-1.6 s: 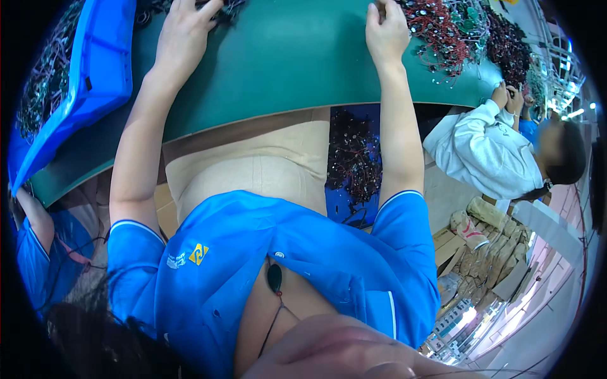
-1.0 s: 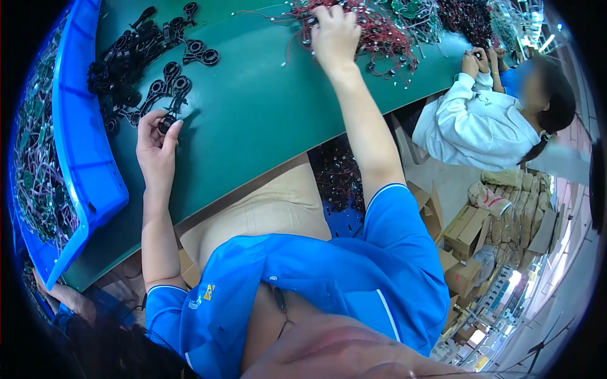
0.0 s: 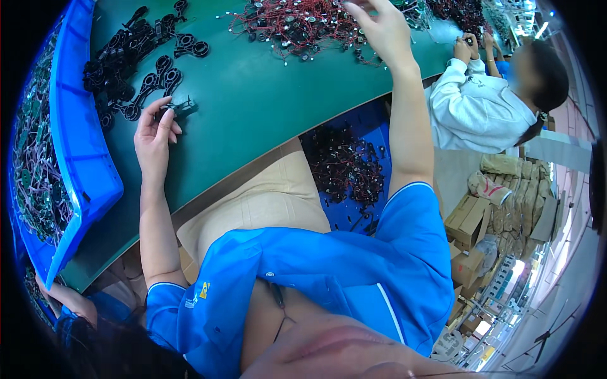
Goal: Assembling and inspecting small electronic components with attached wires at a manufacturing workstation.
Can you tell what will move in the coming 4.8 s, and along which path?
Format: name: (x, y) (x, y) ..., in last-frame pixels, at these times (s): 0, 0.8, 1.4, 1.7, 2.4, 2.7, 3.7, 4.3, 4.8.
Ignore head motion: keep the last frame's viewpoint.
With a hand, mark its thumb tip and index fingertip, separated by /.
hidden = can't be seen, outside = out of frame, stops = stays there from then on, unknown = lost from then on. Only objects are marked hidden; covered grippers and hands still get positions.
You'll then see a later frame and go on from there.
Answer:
black plastic bracket: (175, 108) (213, 132) (212, 135) (219, 135) (222, 142) (222, 141) hidden hidden hidden
small round component with red wire: hidden (249, 98) (237, 126) (224, 140) (227, 143) (227, 142) hidden hidden hidden
left hand: (171, 113)/(171, 99) (205, 131)/(206, 115) (205, 140)/(204, 123) (217, 142)/(216, 124) (227, 152)/(221, 135) (225, 147)/(220, 133) (173, 83)/(166, 75) (203, 126)/(201, 117) (206, 125)/(206, 115)
right hand: (350, 13)/(350, 3) (258, 98)/(261, 93) (246, 130)/(248, 132) (231, 148)/(233, 152) (235, 153)/(245, 155) (234, 152)/(244, 152) (319, 69)/(320, 62) (284, 85)/(285, 80) (302, 57)/(288, 50)

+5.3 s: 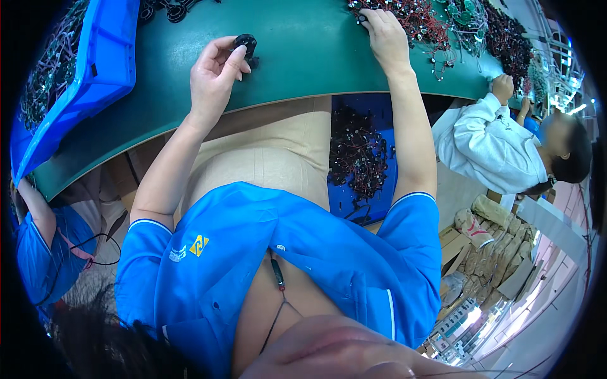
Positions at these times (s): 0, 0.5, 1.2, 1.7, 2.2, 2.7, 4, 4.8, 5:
black plastic bracket: (245, 47) (247, 47) (268, 62) (262, 55) (260, 53) (260, 63) (350, 114) hidden hidden
black plastic bracket: hidden hidden hidden hidden hidden hidden hidden (241, 13) (234, 36)
small round component with red wire: (362, 18) (258, 68) (272, 60) (270, 55) (265, 56) (263, 68) (350, 113) hidden hidden
left hand: (242, 54)/(243, 42) (244, 53)/(246, 41) (264, 69)/(273, 51) (263, 65)/(269, 40) (256, 66)/(263, 41) (260, 74)/(261, 53) (254, 16)/outside (236, 13)/outside (232, 32)/(240, 20)
right hand: (364, 23)/(361, 16) (263, 74)/(266, 67) (273, 56)/(271, 58) (278, 57)/(277, 49) (270, 67)/(271, 66) (269, 74)/(268, 82) (364, 128)/(373, 133) (390, 50)/(390, 47) (414, 47)/(415, 41)

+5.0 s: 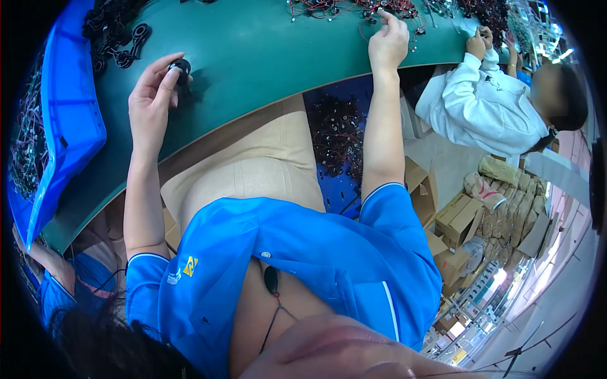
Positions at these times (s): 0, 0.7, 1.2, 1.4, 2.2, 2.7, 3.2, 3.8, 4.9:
black plastic bracket: (179, 71) (204, 75) (212, 63) (200, 63) (214, 74) (212, 71) (208, 71) (298, 94) hidden
small round component with red wire: (380, 10) (328, 28) (223, 44) (210, 54) (213, 68) (216, 73) (210, 74) (297, 95) hidden
left hand: (176, 69)/(180, 53) (199, 76)/(205, 61) (211, 65)/(213, 49) (207, 62)/(207, 46) (210, 75)/(217, 54) (216, 81)/(220, 56) (211, 81)/(212, 64) (179, 54)/(176, 35) (145, 67)/(148, 47)
right hand: (379, 23)/(379, 17) (335, 28)/(334, 22) (236, 47)/(232, 41) (222, 63)/(221, 57) (232, 77)/(225, 73) (232, 78)/(225, 78) (222, 84)/(218, 82) (315, 104)/(315, 98) (373, 30)/(368, 21)

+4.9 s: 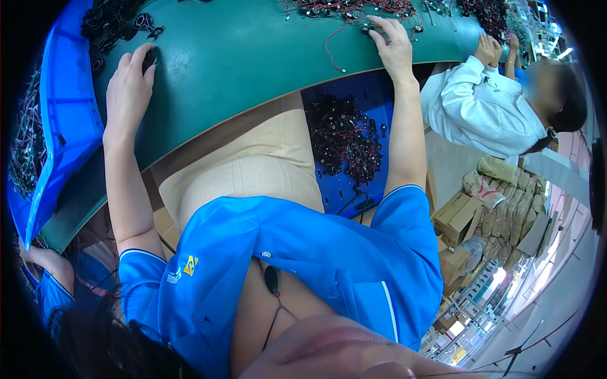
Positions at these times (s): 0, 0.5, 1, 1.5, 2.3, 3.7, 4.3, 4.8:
black plastic bracket: (150, 58) (205, 68) (215, 72) (216, 75) (219, 68) (205, 59) (198, 68) (194, 58)
small round component with red wire: hidden hidden hidden (360, 30) (224, 62) (211, 62) (201, 68) (200, 59)
left hand: (146, 68)/(149, 48) (203, 67)/(204, 51) (212, 72)/(216, 58) (208, 70)/(213, 59) (213, 74)/(221, 57) (208, 72)/(204, 56) (202, 73)/(200, 64) (193, 64)/(194, 56)
right hand: (371, 32)/(367, 23) (346, 23)/(347, 18) (264, 41)/(270, 33) (364, 31)/(365, 23) (233, 65)/(229, 59) (220, 65)/(226, 74) (206, 78)/(216, 77) (218, 58)/(220, 57)

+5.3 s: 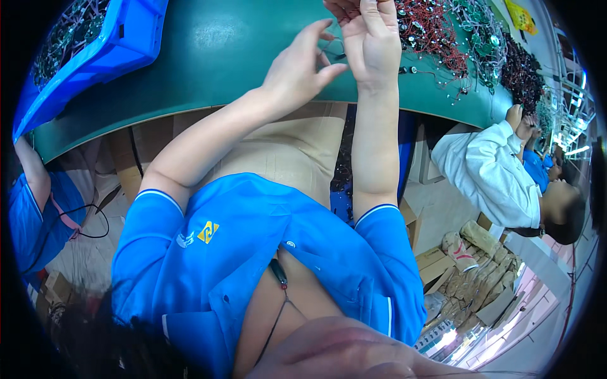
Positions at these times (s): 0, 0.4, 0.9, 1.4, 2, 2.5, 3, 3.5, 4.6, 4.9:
black plastic bracket: (391, 47) (478, 95) hidden hidden hidden hidden hidden hidden hidden hidden
black plastic bracket: hidden hidden hidden hidden hidden (282, 45) (287, 55) (289, 68) (286, 65) (356, 123)
small round component with red wire: (402, 48) (492, 97) hidden hidden hidden hidden hidden hidden hidden hidden
small round component with red wire: (340, 57) (342, 47) (348, 56) (355, 69) (333, 73) (292, 54) (295, 65) (294, 74) (289, 69) (356, 125)
left hand: (339, 59)/(332, 38) (327, 36)/(330, 35) (317, 77)/(336, 78) (309, 107)/(329, 97) outside (277, 45)/(282, 34) (280, 65)/(288, 51) (288, 80)/(291, 64) (284, 73)/(291, 60) (320, 65)/(334, 47)
right hand: outside (466, 114)/(464, 97) (347, 111)/(330, 104) (355, 71)/(341, 64) (336, 76)/(332, 75) (297, 63)/(297, 61) (296, 73)/(299, 76) (296, 86)/(297, 86) (294, 82)/(300, 89) (364, 136)/(370, 138)

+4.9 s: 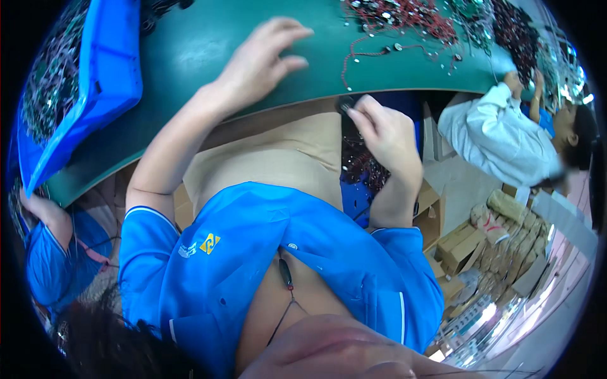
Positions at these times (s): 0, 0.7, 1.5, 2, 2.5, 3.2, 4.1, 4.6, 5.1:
black plastic bracket: hidden outside (236, 44) (267, 88) (277, 85) (276, 79) (287, 73) (284, 81) (279, 80)
small round component with red wire: (386, 50) (391, 53) (305, 59) (298, 79) (303, 80) (292, 79) (293, 81) (291, 84) (287, 83)
left hand: (297, 58)/(306, 39) outside (236, 41)/(254, 22) (263, 78)/(277, 67) (268, 84)/(279, 70) (267, 80)/(281, 61) (282, 85)/(286, 65) (282, 93)/(285, 74) (282, 88)/(285, 74)
right hand: (357, 116)/(363, 117) (377, 47)/(386, 50) (297, 55)/(297, 47) (284, 78)/(291, 64) (294, 88)/(292, 88) (293, 92)/(293, 92) (289, 92)/(287, 94) (292, 97)/(296, 105) (290, 96)/(298, 103)

